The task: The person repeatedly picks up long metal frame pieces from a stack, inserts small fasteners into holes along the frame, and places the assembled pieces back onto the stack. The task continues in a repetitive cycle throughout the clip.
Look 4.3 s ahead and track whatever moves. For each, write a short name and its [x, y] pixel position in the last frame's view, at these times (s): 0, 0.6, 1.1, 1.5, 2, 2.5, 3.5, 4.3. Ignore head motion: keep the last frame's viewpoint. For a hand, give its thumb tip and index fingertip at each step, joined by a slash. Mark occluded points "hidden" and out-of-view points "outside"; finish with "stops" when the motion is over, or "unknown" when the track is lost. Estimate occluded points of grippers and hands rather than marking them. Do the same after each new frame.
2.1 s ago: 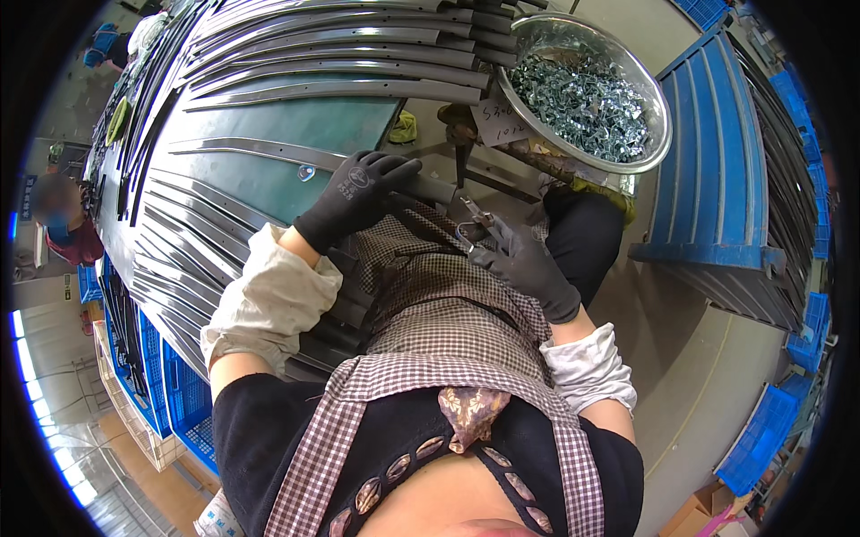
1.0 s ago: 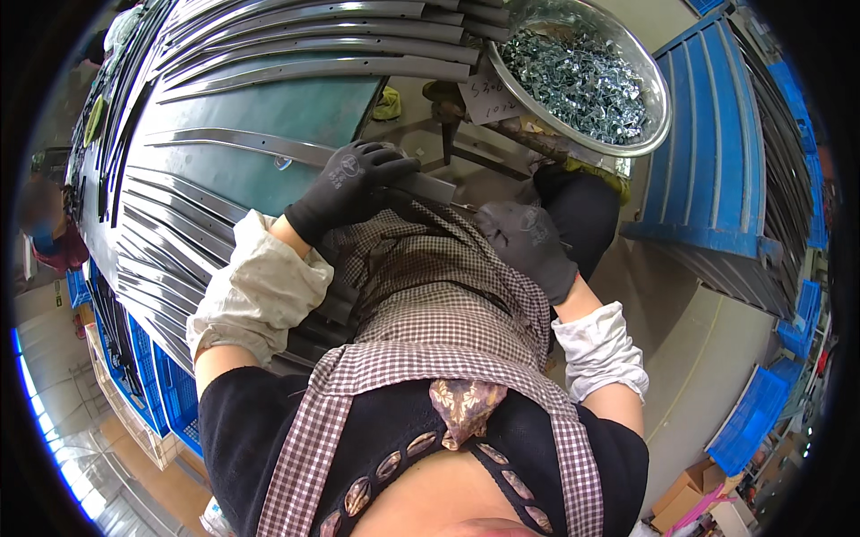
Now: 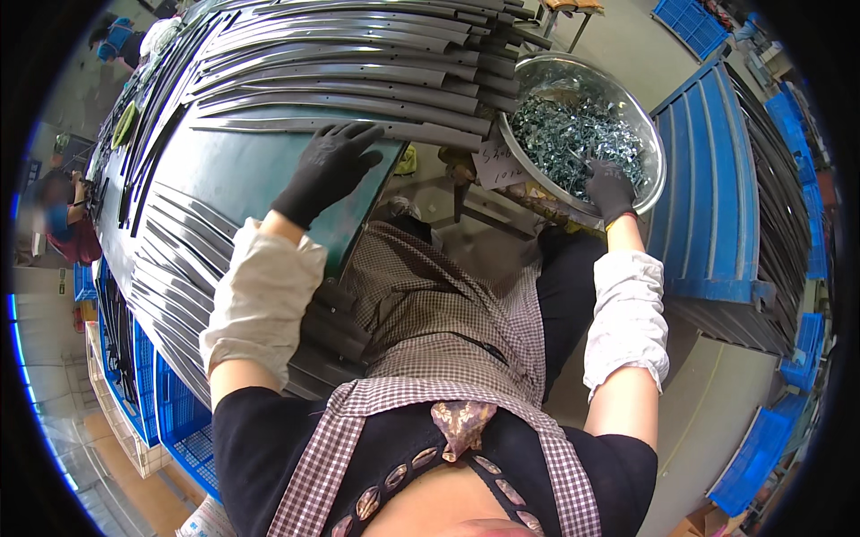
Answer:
long curved metal frame piece: [336, 128] [328, 176] [329, 189] [329, 189] [333, 192] [333, 192] [311, 212] [264, 253]
small metal hand tool: [595, 165] [600, 159] [472, 260] [470, 263] [463, 242] [481, 258] [530, 241] [590, 168]
left hand: [373, 162]/[380, 136] [387, 208]/[391, 177] [426, 300]/[449, 281] [433, 276]/[452, 247] [411, 242]/[427, 219] [411, 236]/[427, 210] [403, 260]/[424, 229] [395, 136]/[401, 101]
right hand: [588, 176]/[589, 165] [584, 172]/[582, 161] [454, 306]/[448, 266] [461, 300]/[462, 270] [462, 256]/[463, 241] [497, 271]/[498, 267] [534, 238]/[541, 235] [585, 182]/[594, 174]

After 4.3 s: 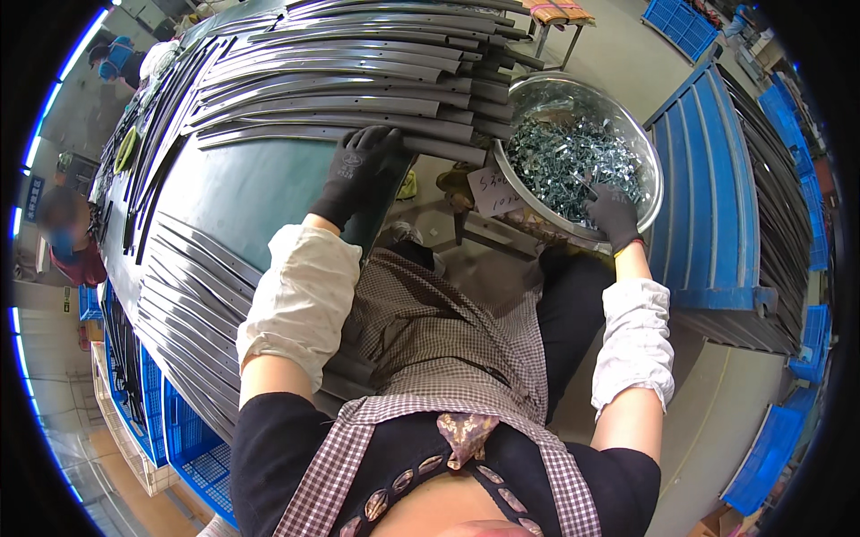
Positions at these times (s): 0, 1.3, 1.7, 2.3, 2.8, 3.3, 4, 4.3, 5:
long curved metal frame piece: [343, 134] [331, 249] [331, 249] [327, 243] [333, 245] [330, 242] [284, 270] stops
long curved metal frame piece: [343, 118] [343, 118] [343, 118] [343, 118] [343, 118] [343, 118] [343, 118] [343, 118] [328, 197]
small metal hand tool: [590, 188] [468, 324] [461, 332] [476, 312] [470, 286] [477, 297] [572, 222] [598, 187] [602, 180]
left hand: [394, 166]/[399, 131] [437, 351]/[435, 335] [442, 346]/[435, 345] [409, 292]/[424, 259] [412, 294]/[424, 262] [408, 281]/[424, 257] [329, 289]/[329, 271] [360, 182]/[356, 159] [384, 227]/[390, 204]
right hand: [585, 202]/[593, 193] [447, 361]/[450, 321] [449, 367]/[453, 323] [480, 312]/[476, 283] [467, 296]/[466, 280] [486, 306]/[491, 304] [570, 216]/[578, 211] [590, 196]/[603, 177] [600, 182]/[604, 182]

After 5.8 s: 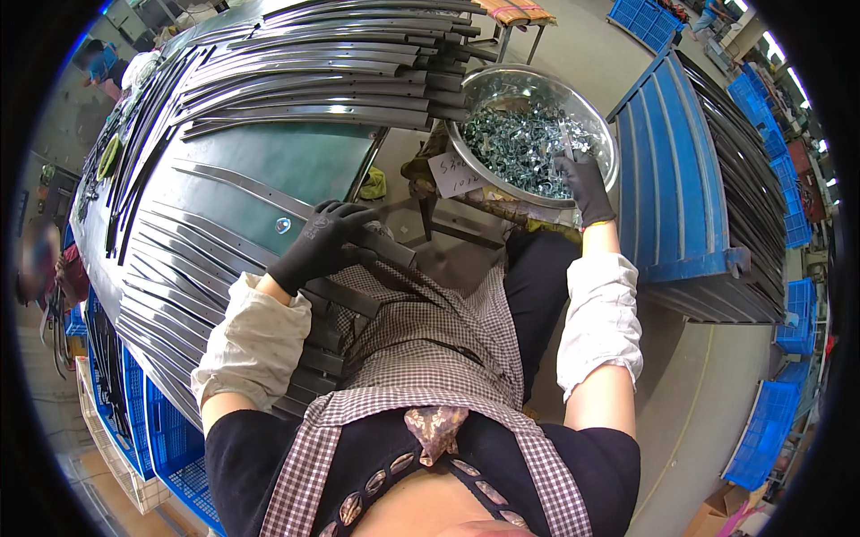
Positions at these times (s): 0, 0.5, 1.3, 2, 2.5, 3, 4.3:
long curved metal frame piece: [298, 208] [303, 210] [298, 207] [300, 205] [298, 206] [272, 246] hidden
long curved metal frame piece: [306, 113] [306, 113] [306, 113] [306, 113] [306, 113] [306, 113] [291, 169]
small metal hand tool: [568, 149] [451, 276] [440, 263] [448, 245] [432, 249] [527, 205] [553, 147]
left hand: [369, 251]/[378, 217] [420, 318]/[428, 296] [378, 258]/[392, 227] [381, 245]/[386, 218] [380, 242]/[387, 218] [366, 298]/[392, 264] [365, 200]/[364, 182]
right hand: [556, 158]/[554, 159] [438, 307]/[425, 291] [431, 286]/[434, 261] [459, 254]/[461, 253] [435, 255]/[445, 254] [523, 201]/[530, 197] [547, 153]/[556, 157]

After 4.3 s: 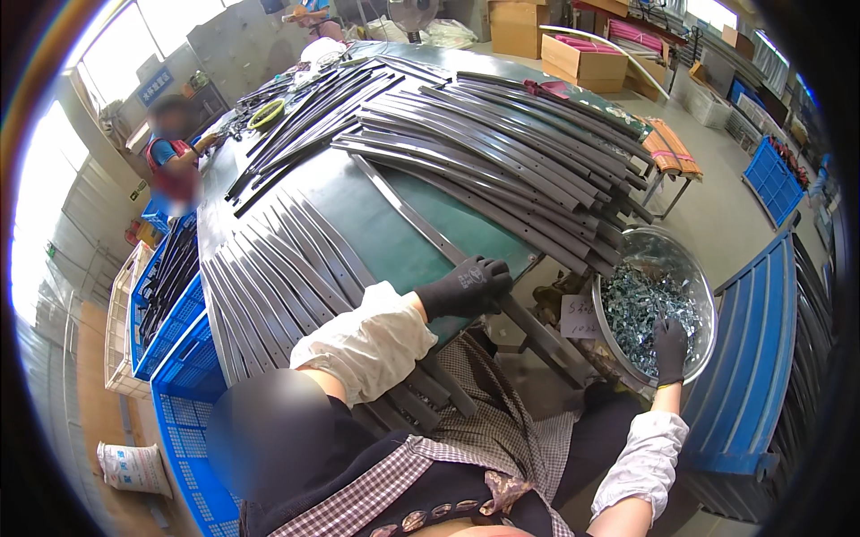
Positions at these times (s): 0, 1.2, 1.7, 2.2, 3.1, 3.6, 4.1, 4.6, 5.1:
long curved metal frame piece: [450, 251] [460, 283] [444, 300] [444, 300] [448, 303] [447, 302] [441, 301] [363, 333] hidden
long curved metal frame piece: [470, 199] [470, 199] [470, 199] [470, 199] [470, 199] [470, 199] [470, 199] [470, 199] [468, 233]
small metal hand tool: [664, 320] [607, 397] [511, 417] [520, 416] [527, 384] [539, 395] [529, 396] [628, 365] [666, 323]
left hand: [498, 308]/[505, 293] [486, 324]/[507, 310] [480, 411]/[503, 398] [487, 420]/[502, 413] [490, 369]/[509, 349] [490, 363]/[507, 348] [486, 364]/[512, 348] [428, 394]/[455, 382] [506, 276]/[520, 254]
right hand: [656, 324]/[662, 329] [589, 401]/[585, 392] [502, 431]/[504, 417] [498, 434]/[510, 406] [523, 391]/[530, 375] [546, 409]/[546, 410] [536, 405]/[539, 402] [630, 362]/[635, 356] [653, 331]/[671, 315]

